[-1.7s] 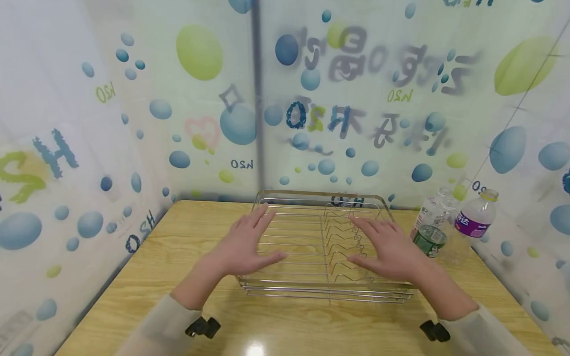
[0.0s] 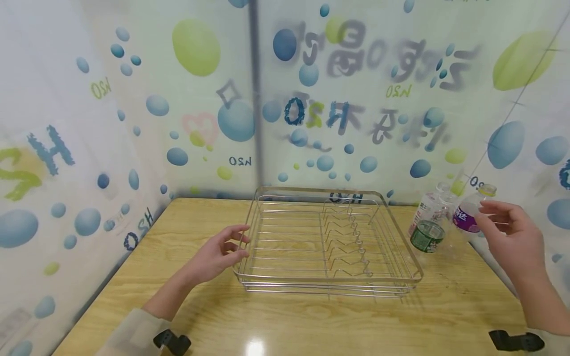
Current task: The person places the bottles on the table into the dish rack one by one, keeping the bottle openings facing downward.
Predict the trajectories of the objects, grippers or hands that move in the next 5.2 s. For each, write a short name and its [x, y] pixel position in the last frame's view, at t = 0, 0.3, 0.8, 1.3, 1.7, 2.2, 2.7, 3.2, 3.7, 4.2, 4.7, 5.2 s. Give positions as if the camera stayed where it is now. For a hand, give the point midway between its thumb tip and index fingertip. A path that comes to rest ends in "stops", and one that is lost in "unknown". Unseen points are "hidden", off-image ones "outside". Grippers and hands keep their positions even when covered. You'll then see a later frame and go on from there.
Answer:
clear plastic bottle with purple label: [468, 222] [468, 222] [468, 222] [468, 222] [475, 220] [492, 208] [479, 198] [430, 195] [382, 194] [351, 197] [339, 205] [328, 217]
left hand: [244, 241] [244, 242] [243, 241] [243, 241] [243, 241] [243, 241] [243, 240] [243, 240] [243, 240] [243, 239] [242, 231] [274, 210]
right hand: [476, 210] [486, 214] [468, 226] [460, 231] [471, 229] [477, 219] [466, 211] [422, 208] [378, 207] [351, 210] [346, 216] [341, 222]

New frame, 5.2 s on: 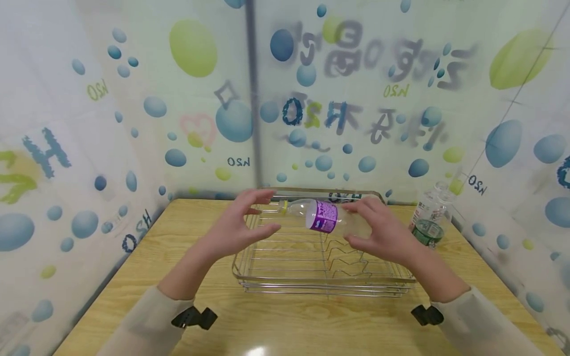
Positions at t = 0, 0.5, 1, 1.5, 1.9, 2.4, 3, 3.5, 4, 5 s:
clear plastic bottle with purple label: [326, 218] [316, 230] [309, 230] [303, 210] [315, 205] [319, 209] [316, 212] [313, 211] [310, 209] [310, 197]
left hand: [273, 211] [305, 231] [298, 232] [288, 220] [300, 218] [306, 222] [308, 227] [306, 227] [287, 222] [242, 238]
right hand: [339, 223] [331, 230] [333, 226] [350, 197] [331, 203] [323, 203] [312, 205] [309, 208] [307, 207] [307, 192]

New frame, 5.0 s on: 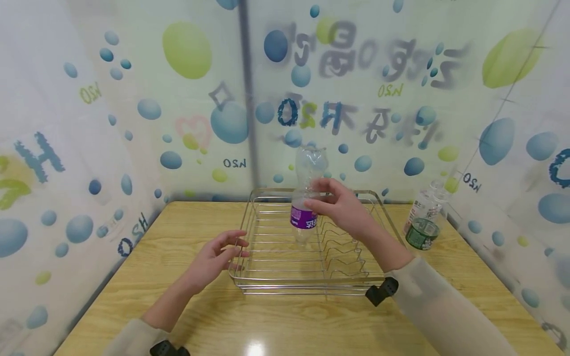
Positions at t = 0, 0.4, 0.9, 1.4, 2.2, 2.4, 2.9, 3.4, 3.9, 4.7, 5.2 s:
clear plastic bottle with purple label: [306, 198] [295, 186] [285, 177] [276, 176] [269, 189] [265, 194] [264, 198] stops
right hand: [303, 193] [292, 179] [282, 170] [272, 169] [266, 183] [262, 186] [261, 191] [261, 195] [262, 199] [263, 199] [267, 193]

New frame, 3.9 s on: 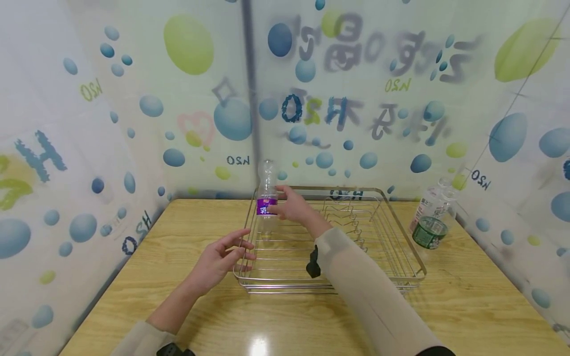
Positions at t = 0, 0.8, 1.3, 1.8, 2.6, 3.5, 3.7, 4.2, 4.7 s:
right hand: [266, 197] [267, 197] [271, 191] [282, 165] [358, 184] [471, 199] [458, 212] [439, 228] [428, 229]

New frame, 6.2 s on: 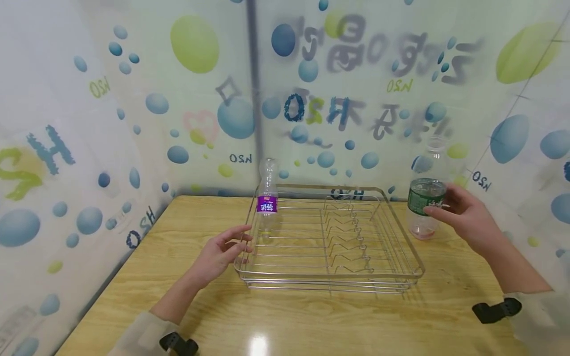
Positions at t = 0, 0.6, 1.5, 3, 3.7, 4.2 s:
clear plastic bottle with green label: [427, 194] [378, 199] [333, 223] [322, 220] [318, 214] [311, 204]
left hand: [244, 235] [243, 230] [301, 218] [288, 215] [300, 220] [298, 213]
right hand: [423, 199] [378, 203] [334, 226] [347, 218] [342, 192] [335, 185]

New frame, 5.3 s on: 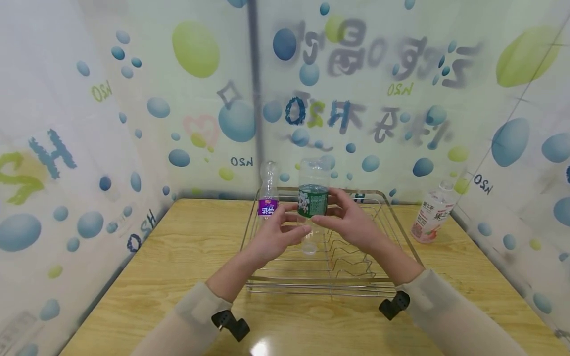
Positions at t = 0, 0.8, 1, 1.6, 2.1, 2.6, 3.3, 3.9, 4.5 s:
clear plastic bottle with green label: [313, 206] [316, 205] [316, 205] [314, 191] [306, 170] [296, 168] [293, 179] [290, 194] [290, 197]
left hand: [301, 215] [243, 218] [241, 229] [245, 237] stops
right hand: [311, 203] [317, 201] [317, 201] [314, 186] [306, 166] [296, 165] [293, 176] [289, 189] [289, 194]

